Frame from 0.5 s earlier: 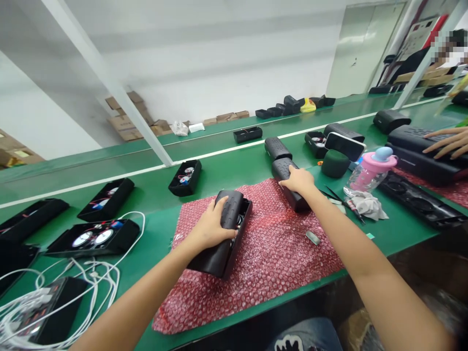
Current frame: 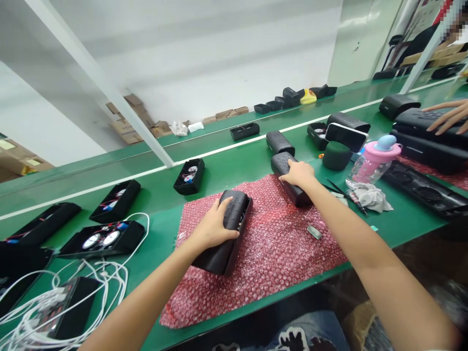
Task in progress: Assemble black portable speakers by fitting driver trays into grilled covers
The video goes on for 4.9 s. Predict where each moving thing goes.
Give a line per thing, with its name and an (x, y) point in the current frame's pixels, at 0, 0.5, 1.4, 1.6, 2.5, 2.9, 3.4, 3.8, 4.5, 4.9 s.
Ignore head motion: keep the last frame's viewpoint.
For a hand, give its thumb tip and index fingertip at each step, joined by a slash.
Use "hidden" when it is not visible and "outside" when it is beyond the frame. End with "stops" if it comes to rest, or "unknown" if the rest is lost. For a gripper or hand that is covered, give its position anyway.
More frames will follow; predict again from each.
black grilled speaker cover: (222, 232) (225, 234) (230, 230) (230, 228) (221, 230) (210, 239) (211, 257) (205, 261) stops
black grilled speaker cover: (292, 177) (291, 179) (292, 178) (293, 178) (294, 178) (276, 194) (245, 231) (242, 238) (242, 244) (242, 244)
black speaker driver tray: (240, 232) hidden hidden hidden hidden (228, 239) (231, 253) (225, 254) stops
black speaker driver tray: (300, 198) (300, 198) (300, 198) (300, 198) (292, 205) (270, 234) (224, 257) (208, 253) (222, 227) (229, 227)
left hand: (237, 232)/(231, 198) (240, 236)/(235, 203) (241, 235)/(238, 202) (241, 236)/(239, 202) (233, 225)/(222, 193) (207, 224)/(199, 209) (204, 243)/(186, 232) (197, 248)/(194, 227) (200, 253)/(190, 233) (202, 252)/(191, 233)
right hand: (279, 178)/(290, 166) (278, 178)/(290, 163) (278, 179)/(292, 164) (280, 178)/(292, 165) (291, 170)/(295, 176) (271, 189)/(277, 190) (233, 230)/(252, 214) (235, 234)/(246, 224) (234, 234)/(244, 216) (236, 235)/(244, 217)

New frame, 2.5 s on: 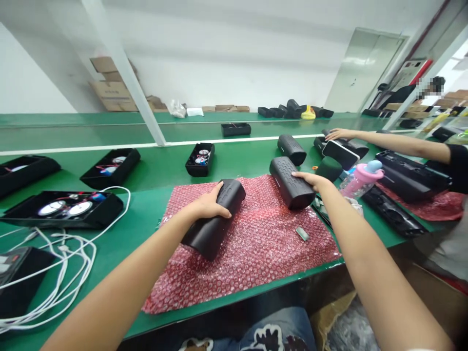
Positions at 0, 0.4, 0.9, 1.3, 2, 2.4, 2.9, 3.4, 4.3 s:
black grilled speaker cover: (215, 217) (203, 224) (203, 242) (197, 245) stops
black grilled speaker cover: (291, 181) (274, 192) (241, 222) (238, 228) (237, 234) stops
black speaker driver tray: hidden (214, 231) (197, 238) (171, 234) (187, 208) (199, 211) (185, 211) (186, 209) (192, 210)
black speaker driver tray: (300, 201) (289, 216) (261, 236) (251, 232) (246, 222) stops
left hand: (230, 214)/(221, 182) (206, 208)/(195, 193) (200, 226)/(177, 214) (193, 230)/(188, 210) (196, 235)/(181, 215) stops
right hand: (290, 173)/(293, 180) (271, 187)/(275, 189) (231, 218)/(249, 207) (233, 222)/(243, 216) (232, 222)/(241, 208) stops

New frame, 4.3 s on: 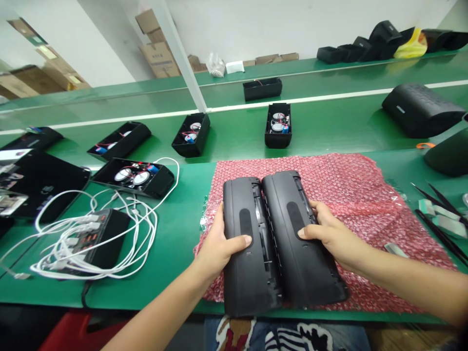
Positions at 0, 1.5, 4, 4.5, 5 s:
black grilled speaker cover: (247, 246) (247, 246) (294, 225) stops
black grilled speaker cover: (300, 239) (300, 238) (345, 219) stops
black speaker driver tray: (269, 244) (269, 243) (263, 263) (263, 263) hidden
black speaker driver tray: (317, 232) (317, 232) (338, 265) stops
black speaker driver tray: (192, 134) (192, 134) hidden hidden (218, 183)

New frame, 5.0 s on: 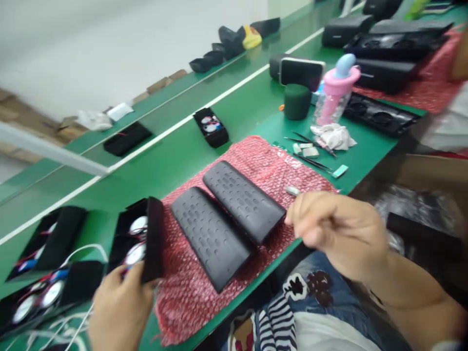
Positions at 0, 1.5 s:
black grilled speaker cover: (208, 237) (184, 329)
black speaker driver tray: (137, 242) (89, 306)
left hand: (154, 273)/(149, 267) outside/(151, 280)
right hand: (308, 246)/(307, 252) (182, 323)/(176, 269)

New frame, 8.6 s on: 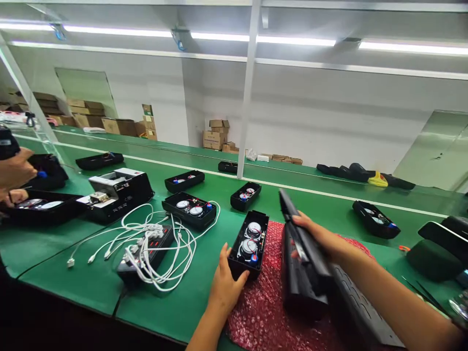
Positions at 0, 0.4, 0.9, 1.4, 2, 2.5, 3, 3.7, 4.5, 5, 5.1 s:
black grilled speaker cover: (298, 275) (298, 275) (298, 275) (298, 275) (298, 275) (298, 275) (298, 275) (298, 275) (309, 255) (301, 242) (299, 233)
black speaker driver tray: (306, 307) (306, 307) (306, 307) (306, 307) (306, 307) (306, 307) (306, 307) (306, 307) (305, 296) hidden hidden
black speaker driver tray: (249, 244) (245, 245) (247, 243) (245, 246) (243, 268) (242, 266) (243, 267) (242, 267) (260, 265) hidden hidden
black grilled speaker cover: (306, 242) (268, 231) (282, 231) (257, 229) (250, 238) (250, 237) (250, 238) (248, 237) (288, 227) stops
left hand: (245, 268)/(227, 244) (239, 267)/(229, 247) (238, 266)/(231, 248) (239, 269)/(234, 250) (240, 270)/(234, 250) (240, 271)/(233, 251) (240, 270)/(233, 251) (241, 270)/(232, 251) (304, 259)/(287, 240) (298, 227)/(286, 218) (288, 213)/(282, 205)
right hand: (287, 213)/(278, 223) (296, 215)/(249, 239) (302, 219)/(255, 231) (248, 222)/(266, 204) (241, 226)/(260, 214) (241, 224)/(261, 214) (242, 224)/(260, 214) (242, 222)/(258, 208) (319, 279)/(313, 257) (324, 243)/(319, 230) (329, 223)/(316, 207)

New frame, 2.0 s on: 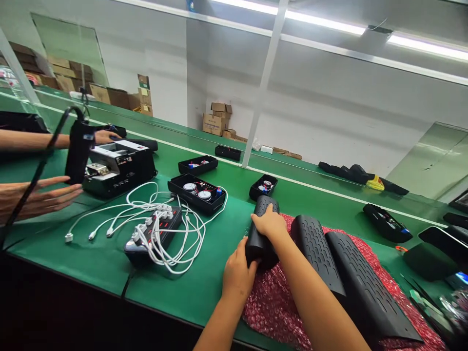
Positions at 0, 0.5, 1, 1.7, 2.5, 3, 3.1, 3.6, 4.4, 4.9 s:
black grilled speaker cover: (317, 255) (317, 255) (317, 255) (317, 255) (317, 247) (308, 233) (308, 223) (298, 207) (300, 198) (299, 198)
black speaker driver tray: (332, 298) (332, 298) (332, 298) (332, 298) (325, 287) hidden hidden hidden hidden hidden
black speaker driver tray: (257, 255) (257, 254) (258, 254) (257, 254) (287, 254) hidden hidden hidden hidden hidden
black grilled speaker cover: (263, 226) (263, 226) (263, 227) (263, 225) (327, 218) stops
left hand: (252, 258)/(245, 237) (252, 258)/(244, 238) (252, 257)/(244, 238) (253, 257)/(243, 238) (323, 251)/(302, 232) (325, 219)/(305, 209) (322, 203)/(306, 196) (302, 177)/(279, 165) (326, 203)/(299, 168) (325, 203)/(298, 168)
right hand: (253, 214)/(272, 203) (254, 212)/(273, 204) (255, 212)/(272, 204) (256, 210)/(271, 198) (346, 272)/(336, 250) (352, 237)/(341, 224) (366, 218)/(343, 201) (334, 190)/(322, 167) (321, 187)/(317, 169) (322, 188)/(318, 168)

